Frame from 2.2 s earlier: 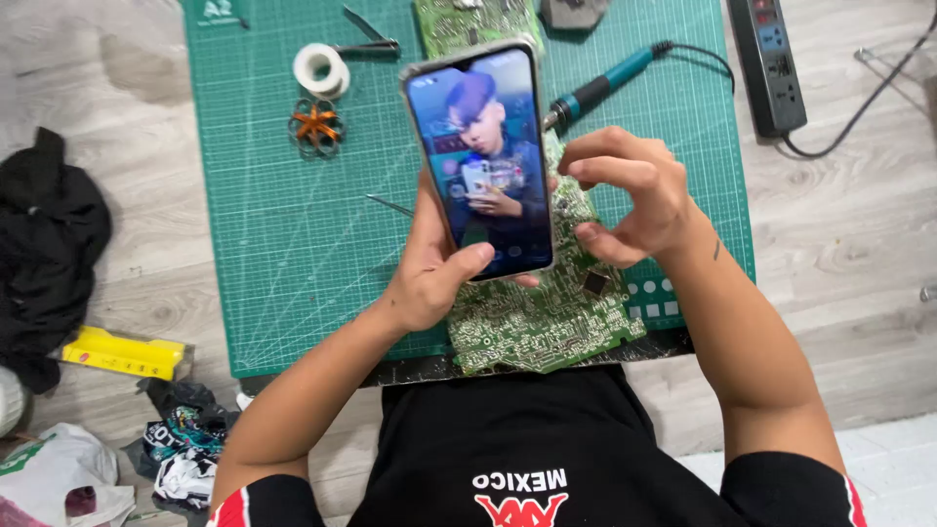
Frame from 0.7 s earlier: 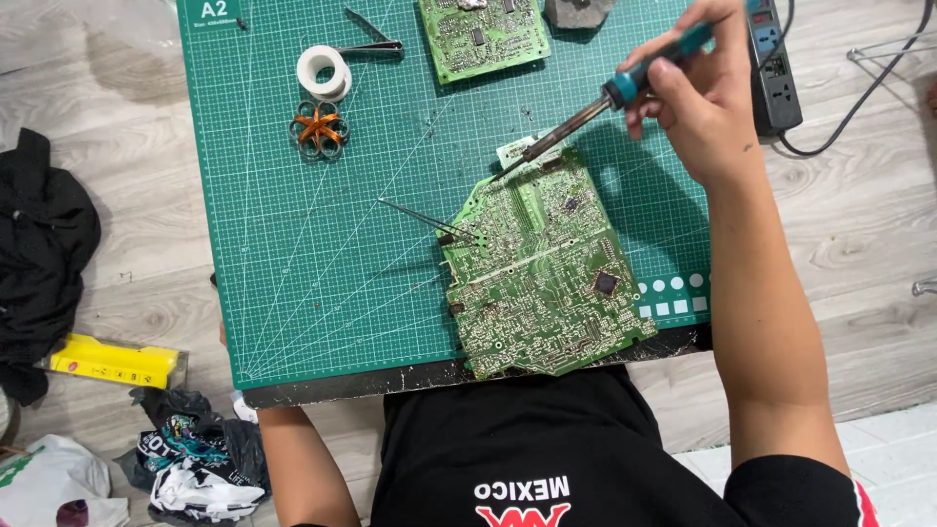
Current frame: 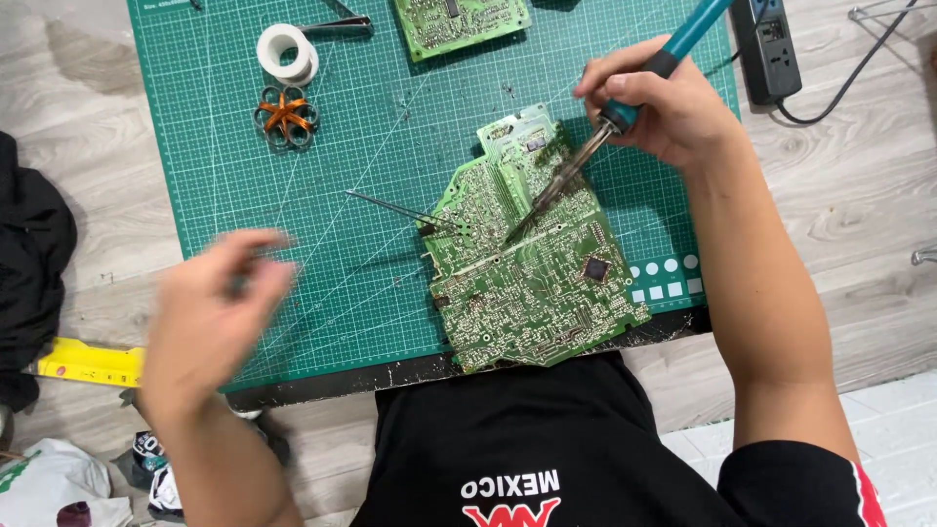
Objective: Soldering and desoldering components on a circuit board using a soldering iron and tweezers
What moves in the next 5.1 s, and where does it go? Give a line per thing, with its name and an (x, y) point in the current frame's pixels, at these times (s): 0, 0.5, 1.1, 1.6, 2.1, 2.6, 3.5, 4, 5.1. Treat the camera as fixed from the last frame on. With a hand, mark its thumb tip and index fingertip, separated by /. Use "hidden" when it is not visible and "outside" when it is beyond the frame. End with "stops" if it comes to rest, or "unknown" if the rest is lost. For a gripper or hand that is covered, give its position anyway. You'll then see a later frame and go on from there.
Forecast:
teal soldering iron: (621, 114) (640, 97) (634, 79) (643, 84) (651, 85) (647, 100) (626, 116) stops
metal tweezers: (406, 211) (437, 154) (406, 185) (422, 181) (413, 189) (422, 225) (443, 298) (437, 283) (444, 271)
left hand: (289, 270)/(291, 246) (431, 182)/(444, 169) (404, 166)/(415, 181) (399, 157)/(420, 177) (399, 168)/(415, 180) (403, 185)/(414, 197) (449, 253)/(448, 263) (458, 256)/(459, 248) (480, 274)/(481, 247)
right hand: (602, 92)/(583, 97) (629, 74)/(609, 98) (631, 52)/(611, 77) (625, 64)/(620, 79) (605, 102)/(617, 98) (601, 100)/(608, 112) (599, 101)/(593, 117) (603, 99)/(591, 113) (606, 100)/(583, 105)

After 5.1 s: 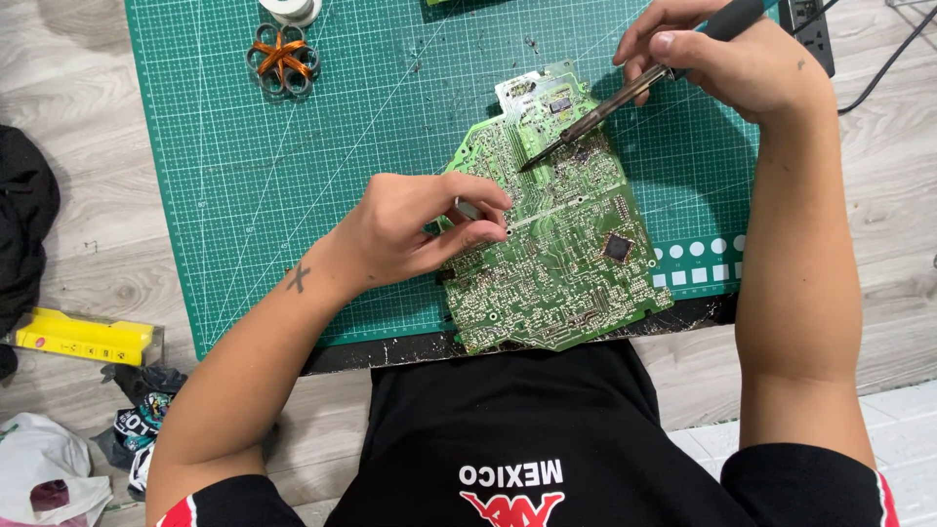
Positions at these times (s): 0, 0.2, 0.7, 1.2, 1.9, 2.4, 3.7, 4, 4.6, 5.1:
teal soldering iron: (674, 62) (675, 62) (676, 62) (677, 62) (676, 61) (671, 73) (672, 73) (668, 72) (673, 74) (692, 75)
metal tweezers: (468, 211) (473, 215) (487, 230) (489, 221) (462, 183) (451, 179) (445, 256) (446, 265) (457, 273) (460, 256)
large green circuit board: (549, 217) (549, 217) (549, 217) (549, 217) (519, 200) (517, 200) (517, 200) (517, 200) (519, 195) (523, 170)
left hand: (499, 236)/(502, 204) (504, 243)/(507, 212) (523, 254)/(532, 219) (518, 230)/(524, 204) (490, 206)/(492, 179) (482, 199)/(483, 164) (467, 283)/(495, 272) (463, 285)/(490, 283) (475, 290)/(486, 289) (479, 276)/(496, 275)
right hand: (650, 48)/(620, 58) (648, 48)/(621, 59) (651, 47)/(623, 59) (652, 46)/(621, 61) (662, 55)/(629, 59) (644, 75)/(621, 79) (639, 74)/(615, 74) (640, 73)/(612, 76) (642, 77)/(616, 76) (657, 79)/(643, 91)

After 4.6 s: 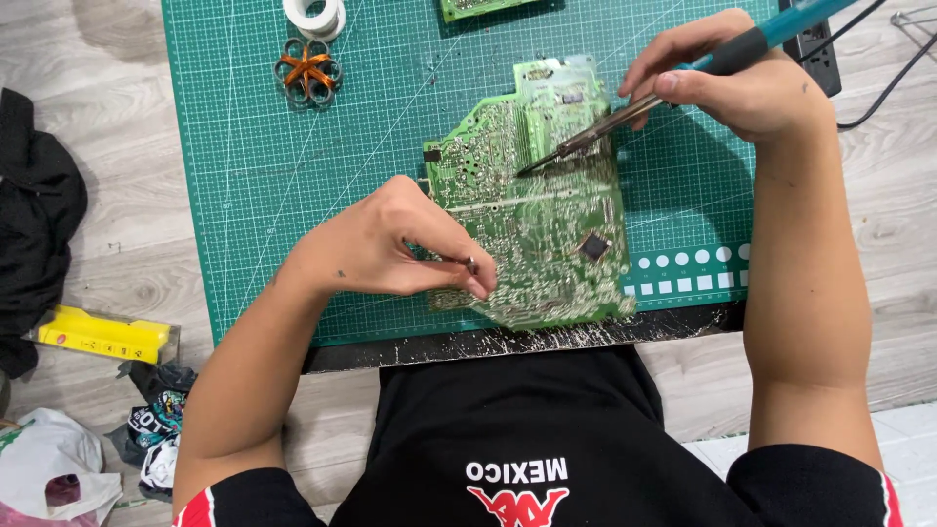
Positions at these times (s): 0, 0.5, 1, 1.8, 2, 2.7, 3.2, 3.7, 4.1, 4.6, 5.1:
teal soldering iron: (676, 86) (695, 88) (693, 92) (684, 95) (714, 82) (708, 85) (704, 91) (724, 85) (706, 87) stops
metal tweezers: (468, 269) (472, 254) (463, 241) (471, 237) (477, 243) hidden hidden (549, 232) (534, 228) (542, 228) (540, 234)
large green circuit board: (529, 198) (533, 174) stops
left hand: (485, 287)/(496, 286) (490, 274)/(506, 272) (488, 266)/(501, 256) (505, 251)/(527, 251) (508, 255)/(532, 253) (529, 297)/(544, 299) (527, 298)/(539, 298) (497, 267)/(540, 297) (504, 237)/(526, 241) (501, 240)/(528, 253) (536, 294)/(526, 299)
right hand: (647, 89)/(623, 88) (662, 92)/(648, 103) (665, 96)/(649, 104) (656, 100)/(644, 114) (688, 81)/(668, 103) (671, 89)/(657, 105) (666, 96)/(655, 115) (689, 85)/(686, 108) (669, 86)/(666, 110) (670, 87)/(665, 112) (666, 78)/(659, 105)

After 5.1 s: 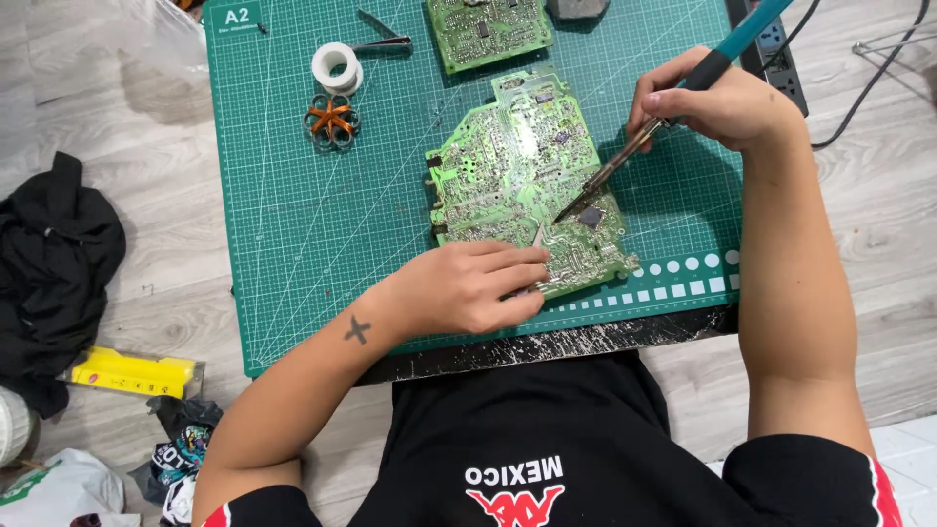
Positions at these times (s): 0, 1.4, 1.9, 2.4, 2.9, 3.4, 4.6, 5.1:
metal tweezers: (536, 240) (504, 234) (504, 226) (520, 222) (517, 225) (508, 225) (519, 220) (514, 236)
large green circuit board: (527, 189) (507, 175) stops
left hand: (536, 293)/(527, 298) (462, 250)/(497, 260) (480, 250)/(495, 253) (491, 254)/(512, 252) (487, 235)/(509, 244) (484, 228)/(523, 241) (503, 238)/(521, 243) (507, 246)/(519, 238)
right hand: (636, 107)/(635, 130) (633, 100)/(643, 112) (632, 103)/(638, 118) (632, 101)/(634, 117) (631, 98)/(630, 119) (638, 101)/(627, 120) stops

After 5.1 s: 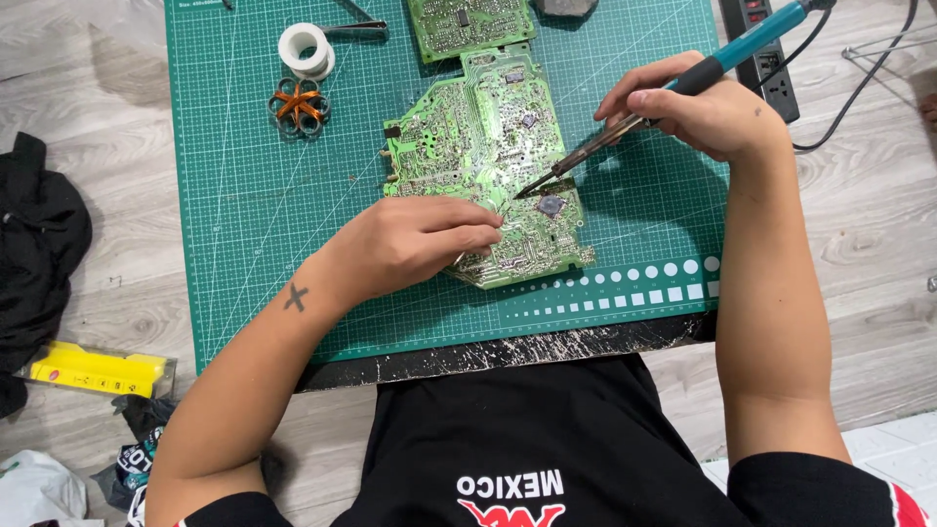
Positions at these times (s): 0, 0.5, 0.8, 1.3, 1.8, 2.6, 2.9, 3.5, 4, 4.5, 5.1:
teal soldering iron: (659, 105) (657, 104) (658, 103) (658, 104) (658, 104) (660, 106) (668, 106) (687, 96) (691, 83) (664, 85) (648, 58)
metal tweezers: (485, 234) (486, 239) (487, 248) (481, 237) (471, 234) (469, 207) (476, 224) (464, 215) (516, 153) stops
left hand: (478, 244)/(491, 236) (481, 254)/(485, 248) (495, 269)/(491, 251) (494, 258)/(486, 240) (483, 228)/(479, 210) (478, 218)/(485, 199) (490, 232)/(495, 216) (470, 194)/(469, 175) (468, 182)/(460, 133) (519, 190)/(498, 197) (518, 199)/(512, 199)
right hand: (624, 101)/(601, 118) (626, 103)/(599, 116) (627, 103)/(598, 114) (624, 102)/(599, 113) (628, 102)/(598, 114) (627, 101)/(601, 113) (634, 105)/(614, 116) (653, 89)/(637, 109) (646, 75)/(633, 98) (643, 64)/(650, 76) (644, 31)/(672, 28)

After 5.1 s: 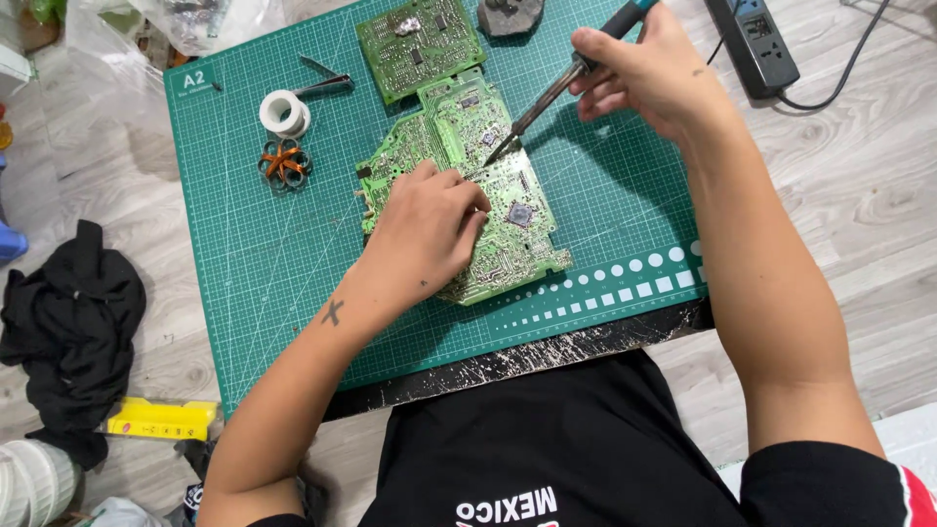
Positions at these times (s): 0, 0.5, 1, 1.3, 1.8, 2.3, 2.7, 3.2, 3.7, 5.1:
teal soldering iron: (587, 62) (583, 77) stops
left hand: (482, 216)/(479, 217) (476, 221)/(476, 222) (466, 185)/(471, 181) (474, 195)/(474, 198) (469, 211)/(469, 194) (486, 237)/(471, 226) (501, 254)/(479, 227) (514, 273)/(480, 222) stops
right hand: (574, 38)/(609, 27) (573, 63)/(648, 97) (495, 207)/(498, 206) (489, 211)/(507, 204) (500, 221)/(510, 216) (509, 205)/(515, 205) (513, 196)/(520, 197) (526, 229)/(526, 223) (517, 233)/(519, 216) (516, 201)/(505, 199)

